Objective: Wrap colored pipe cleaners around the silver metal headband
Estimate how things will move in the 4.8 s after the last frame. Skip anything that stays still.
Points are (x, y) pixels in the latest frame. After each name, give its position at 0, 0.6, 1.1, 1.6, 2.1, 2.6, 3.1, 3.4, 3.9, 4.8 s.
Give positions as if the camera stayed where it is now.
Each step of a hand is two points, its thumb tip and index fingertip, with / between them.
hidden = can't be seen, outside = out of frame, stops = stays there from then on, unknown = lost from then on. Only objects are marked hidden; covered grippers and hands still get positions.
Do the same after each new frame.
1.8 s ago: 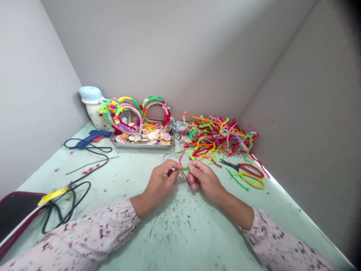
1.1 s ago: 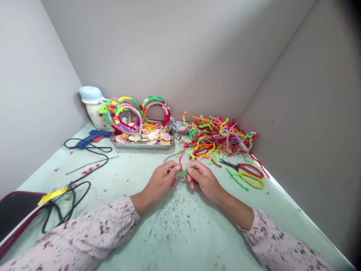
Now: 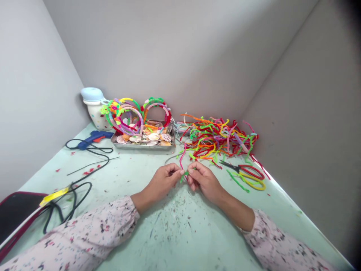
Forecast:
left hand: (184, 171)/(181, 179) (185, 172)/(182, 178) (184, 173)/(182, 177) (184, 173)/(183, 176) (184, 174)/(183, 175) (183, 174)/(183, 175) (183, 175)/(183, 175) (182, 174)/(184, 171) (181, 173)/(185, 173) (178, 177)/(184, 174)

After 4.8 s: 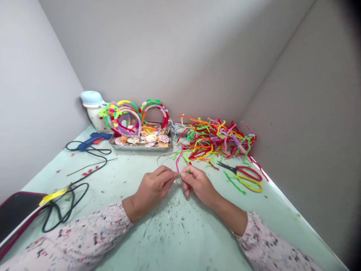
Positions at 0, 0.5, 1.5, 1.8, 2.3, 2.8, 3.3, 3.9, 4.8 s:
left hand: (173, 179)/(179, 176) (174, 180)/(178, 176) (179, 186)/(181, 184) (180, 176)/(181, 178) (179, 172)/(178, 178) (176, 171)/(174, 179) stops
right hand: (182, 174)/(182, 178) (182, 173)/(185, 179) (188, 168)/(188, 172) (186, 170)/(185, 173) (183, 173)/(183, 176) stops

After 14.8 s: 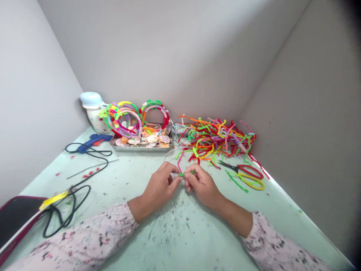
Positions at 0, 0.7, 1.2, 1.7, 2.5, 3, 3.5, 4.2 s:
left hand: (179, 177)/(179, 174) (176, 177)/(181, 181) (177, 175)/(180, 178) (180, 173)/(181, 176) (181, 173)/(181, 175) (180, 173)/(182, 174) (179, 175)/(183, 174) (177, 169)/(180, 173)

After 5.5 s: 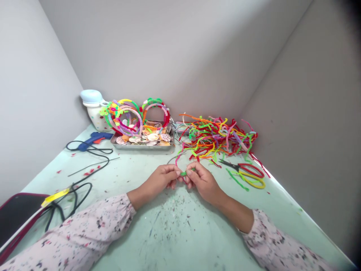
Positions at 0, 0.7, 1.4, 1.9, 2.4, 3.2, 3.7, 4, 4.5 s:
silver headband with pipe cleaners wrapped on it: (181, 166) (181, 167) (183, 163) stops
scissors with red and yellow handles: (243, 172) (243, 172) (243, 172) (243, 172) (239, 167) (241, 163) (228, 178) (252, 176) (204, 192)
green pipe cleaner piece: (237, 181) (237, 181) (237, 181) (237, 181) (237, 181) (235, 173) (234, 178) stops
left hand: (183, 173)/(182, 179) (183, 174)/(183, 179) (181, 172)/(182, 170) (177, 169)/(182, 169) (177, 170)/(184, 170) (178, 167)/(183, 167) (177, 168)/(184, 168) (178, 168)/(184, 169) (178, 170)/(184, 171)
right hand: (188, 171)/(187, 175) (188, 170)/(187, 174) (191, 167)/(189, 170) (201, 161)/(198, 161) (244, 171)/(236, 162) (239, 168)/(236, 156) (229, 181)/(223, 167) (247, 183)/(241, 165) (208, 199)/(196, 181)

